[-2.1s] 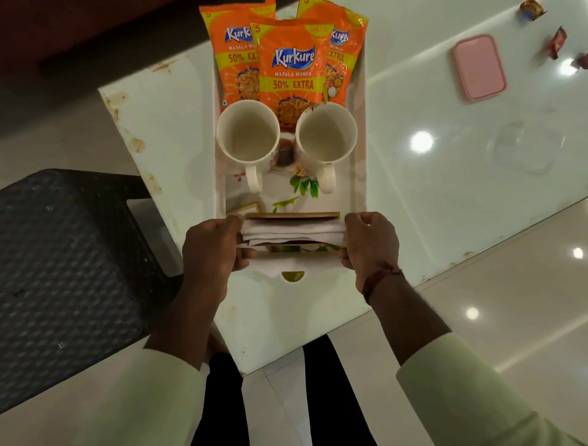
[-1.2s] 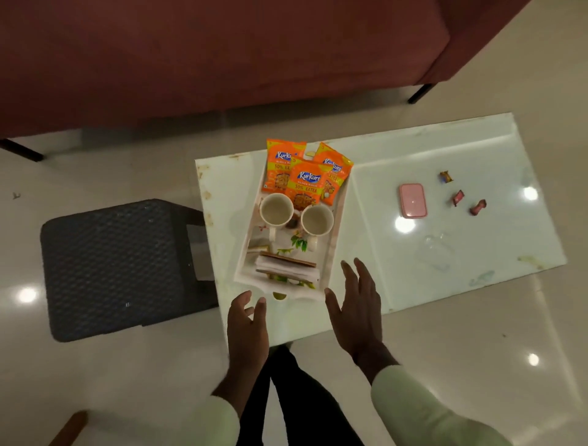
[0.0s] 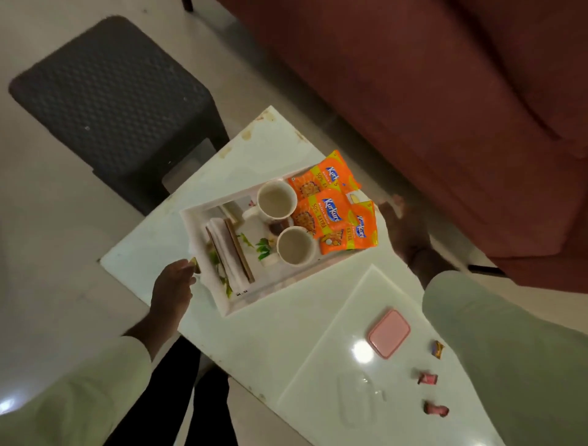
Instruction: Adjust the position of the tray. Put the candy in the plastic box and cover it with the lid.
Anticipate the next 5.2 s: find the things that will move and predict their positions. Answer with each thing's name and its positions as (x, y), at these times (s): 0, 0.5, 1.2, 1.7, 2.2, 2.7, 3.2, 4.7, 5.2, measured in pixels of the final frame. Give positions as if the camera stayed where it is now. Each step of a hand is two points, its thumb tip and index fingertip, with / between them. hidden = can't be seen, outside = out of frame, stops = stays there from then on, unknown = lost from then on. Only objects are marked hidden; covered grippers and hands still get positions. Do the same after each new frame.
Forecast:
white serving tray with mugs and snack packets: (279, 235) (279, 236) (285, 228) (308, 231) (309, 237) stops
wooden holder with white tissues: (228, 255) (228, 255) (226, 228) (262, 198) (266, 203) stops
left hand: (195, 262)/(195, 263) (190, 265)/(196, 264) (185, 217)/(191, 220) (237, 171)/(241, 174) (243, 174)/(243, 179) (245, 173)/(247, 164) (286, 274)/(295, 230) outside/(452, 424) outside/(397, 392)
right hand: (379, 202)/(391, 196) (364, 193)/(364, 193) (364, 223)/(365, 222) (382, 272)/(379, 273) (380, 279)/(378, 281) (393, 294)/(394, 292) (352, 320)/(401, 307) outside (433, 430)/(477, 424)

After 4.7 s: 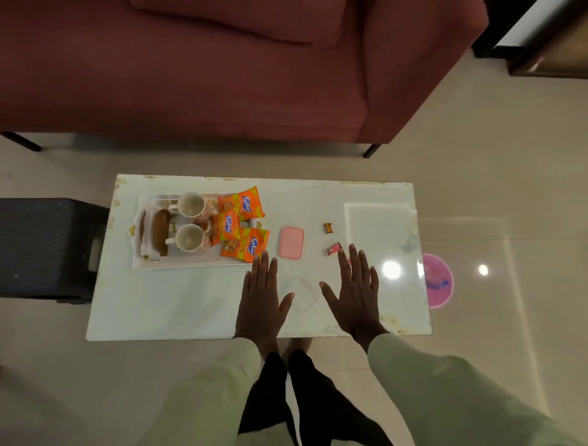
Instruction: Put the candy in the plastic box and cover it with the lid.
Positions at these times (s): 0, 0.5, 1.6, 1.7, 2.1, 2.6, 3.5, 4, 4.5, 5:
pink plastic lid: (291, 243) (291, 243) (291, 243) (291, 243) (291, 243) (291, 243) (289, 243) (291, 253) (304, 282) (304, 276)
three wrapped candies: (333, 245) (333, 245) hidden hidden (322, 269) (303, 280) (303, 280) (303, 280) hidden hidden
left hand: (291, 290)/(272, 259) (311, 299)/(286, 269) (315, 301)/(296, 267) (314, 301)/(297, 266) (309, 301)/(298, 264) (307, 302)/(298, 265) (306, 302)/(297, 265) (304, 302)/(295, 267) stops
right hand: (325, 282)/(343, 251) (328, 272)/(350, 250) (320, 229)/(324, 231) (320, 230)/(326, 236) (316, 249)/(324, 263) (314, 259)/(308, 271) (291, 255)/(290, 223) (301, 254)/(290, 250) (314, 292)/(302, 283) (315, 287)/(303, 278)

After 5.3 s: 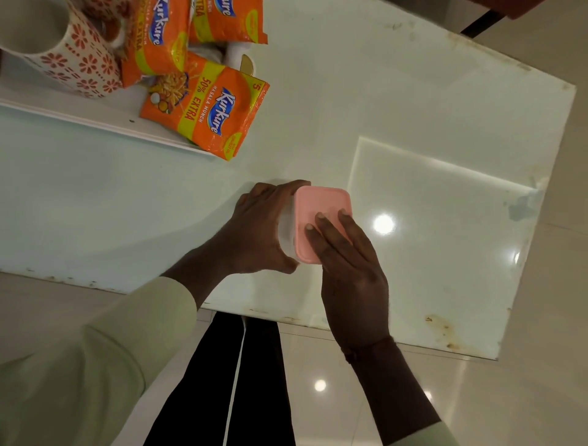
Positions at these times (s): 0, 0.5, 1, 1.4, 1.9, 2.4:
clear plastic box: (311, 227) (311, 229) (320, 228) (317, 228) (316, 231) (318, 143)
pink plastic lid: (322, 224) (320, 226) (321, 226) (317, 226) (316, 229) (319, 140)
left hand: (303, 266)/(303, 190) (300, 270)/(305, 188) (295, 190)/(296, 190) (297, 189)/(294, 185) (290, 243)/(288, 247) (292, 148)/(286, 157)
right hand: (338, 252)/(317, 226) (317, 268)/(306, 238) (354, 194)/(351, 190) (342, 196)/(337, 193) (328, 251)/(329, 251) (327, 169)/(332, 173)

